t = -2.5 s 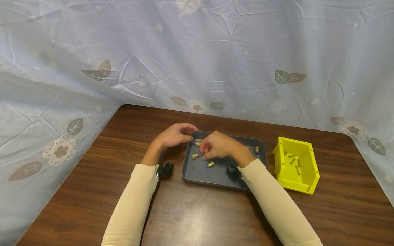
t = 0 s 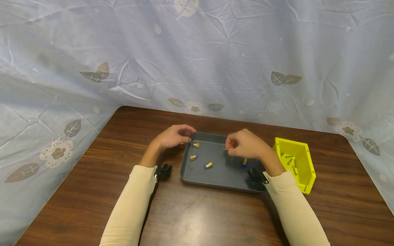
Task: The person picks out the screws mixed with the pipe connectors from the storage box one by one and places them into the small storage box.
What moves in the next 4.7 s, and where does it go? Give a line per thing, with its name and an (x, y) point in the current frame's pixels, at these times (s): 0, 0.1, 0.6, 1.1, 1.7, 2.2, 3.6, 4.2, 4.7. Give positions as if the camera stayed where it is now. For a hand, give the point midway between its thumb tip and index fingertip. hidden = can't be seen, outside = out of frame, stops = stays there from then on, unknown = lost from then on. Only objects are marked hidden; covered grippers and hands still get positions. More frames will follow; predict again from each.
small metal screw: (226, 150) (229, 149) (245, 148) (259, 145) (280, 147) hidden hidden hidden hidden
right hand: (222, 149) (225, 149) (240, 148) (255, 146) (273, 148) (278, 149) (241, 145) (222, 143) (206, 144)

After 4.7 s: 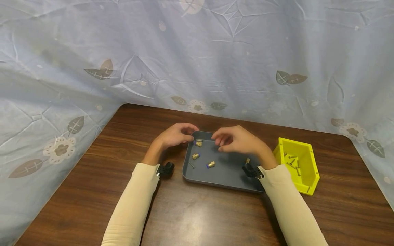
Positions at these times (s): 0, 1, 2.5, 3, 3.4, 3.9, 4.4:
small metal screw: (192, 165) (192, 165) (203, 160) (208, 153) (215, 149) (227, 144) (244, 145)
right hand: (209, 144) (191, 162) (200, 157) (205, 152) (210, 149) (221, 145) (238, 144)

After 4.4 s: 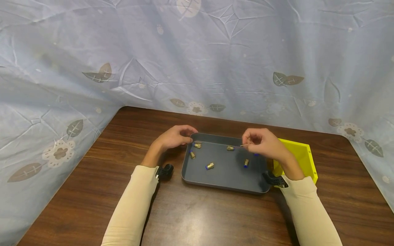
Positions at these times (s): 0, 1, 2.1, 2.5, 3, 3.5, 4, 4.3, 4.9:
small metal screw: (242, 146) (277, 144) hidden hidden hidden hidden hidden hidden hidden
right hand: (237, 145) (269, 143) (288, 143) (277, 142) (259, 140) (238, 138) (217, 134) (207, 134) (197, 141)

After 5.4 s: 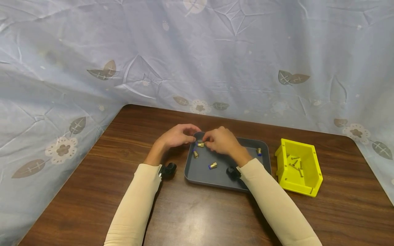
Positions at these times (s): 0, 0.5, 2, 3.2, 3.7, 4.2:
small metal screw: (201, 141) (204, 141) (230, 149) (279, 142) (295, 143) (297, 145)
right hand: (198, 142) (202, 144) (227, 149) (274, 143) (287, 144) (289, 146)

